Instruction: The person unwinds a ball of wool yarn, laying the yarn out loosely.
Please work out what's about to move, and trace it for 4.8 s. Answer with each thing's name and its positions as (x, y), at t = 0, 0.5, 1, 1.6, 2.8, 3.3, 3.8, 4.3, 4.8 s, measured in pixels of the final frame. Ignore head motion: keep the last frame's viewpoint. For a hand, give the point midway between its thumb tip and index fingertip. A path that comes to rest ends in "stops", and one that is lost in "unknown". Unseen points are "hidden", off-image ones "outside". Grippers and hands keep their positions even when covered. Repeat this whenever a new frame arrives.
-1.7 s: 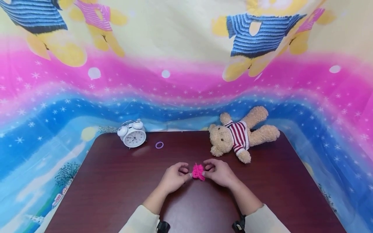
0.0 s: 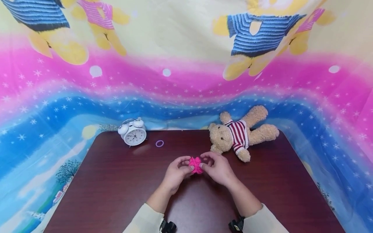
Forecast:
pink wool yarn ball: (196, 165) (194, 161) (194, 161) (192, 161) (188, 168) (188, 169) (182, 170) (179, 171) (177, 172)
left hand: (190, 163) (190, 161) (190, 161) (186, 159) (183, 161) (185, 163) (180, 164) (180, 166) (175, 167)
right hand: (198, 161) (194, 166) (195, 165) (200, 163) (210, 153) (211, 154) (227, 150) (238, 148) (247, 147)

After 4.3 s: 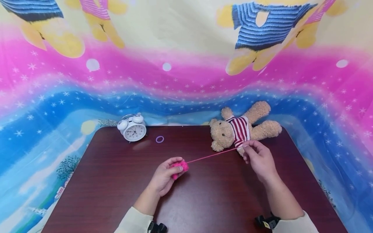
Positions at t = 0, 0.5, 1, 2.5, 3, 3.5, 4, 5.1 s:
pink wool yarn ball: (180, 168) (177, 170) (172, 168) (145, 166) (129, 165) (112, 164) (116, 164) (132, 161)
left hand: (180, 163) (176, 164) (169, 162) (142, 160) (126, 159) (107, 159) (111, 158) (129, 156)
right hand: (240, 145) (249, 144) (261, 145) (289, 145) (295, 147) (304, 148) (298, 154) (269, 161)

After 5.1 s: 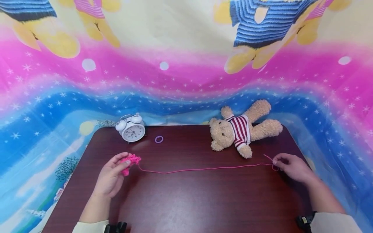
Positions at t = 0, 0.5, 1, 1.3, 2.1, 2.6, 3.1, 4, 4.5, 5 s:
pink wool yarn ball: (131, 162) (135, 161) (140, 159) (142, 159) (151, 157) (156, 157) (163, 155) (164, 156) (162, 158) (159, 160)
left hand: (127, 157) (132, 156) (137, 156) (140, 155) (148, 153) (154, 153) (160, 152) (163, 153) (162, 155) (159, 157)
right hand: (269, 161) (261, 161) (256, 157) (248, 153) (218, 154) (197, 156) (181, 158) (171, 160) (178, 158) (187, 158)

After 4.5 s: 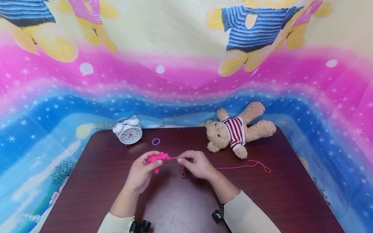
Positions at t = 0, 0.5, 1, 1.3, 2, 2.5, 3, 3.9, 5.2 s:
pink wool yarn ball: (159, 159) (156, 161) (152, 161) (151, 161) (149, 163) (148, 164) (148, 166) (145, 165) (138, 163)
left hand: (158, 156) (155, 158) (152, 159) (151, 159) (149, 159) (147, 160) (147, 161) (144, 159) (136, 158)
right hand: (175, 159) (183, 158) (195, 156) (201, 155) (216, 154) (226, 151) (233, 150) (242, 149) (264, 151)

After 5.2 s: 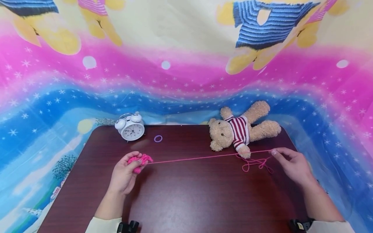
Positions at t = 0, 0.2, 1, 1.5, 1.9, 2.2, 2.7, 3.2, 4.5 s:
pink wool yarn ball: (140, 161) (140, 161) (138, 163) (135, 164) (134, 165) (132, 164) (132, 164) (136, 163) (144, 163)
left hand: (138, 156) (139, 156) (138, 156) (134, 157) (132, 157) (129, 157) (129, 156) (133, 156) (140, 156)
right hand: (269, 151) (270, 152) (280, 153) (289, 153) (294, 150) (296, 150) (284, 153) (266, 157) (242, 152)

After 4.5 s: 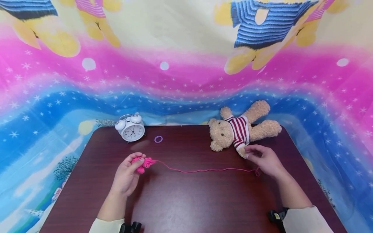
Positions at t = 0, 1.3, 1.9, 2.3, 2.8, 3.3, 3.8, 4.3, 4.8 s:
pink wool yarn ball: (144, 164) (154, 161) (158, 162) (161, 162) (162, 162) (162, 163) (162, 163) (162, 163) (158, 164)
left hand: (140, 156) (151, 157) (156, 157) (159, 158) (161, 158) (161, 159) (162, 161) (161, 162) (157, 162)
right hand: (242, 152) (202, 155) (183, 159) (176, 162) (172, 163) (178, 157) (184, 149) (196, 140) (213, 133)

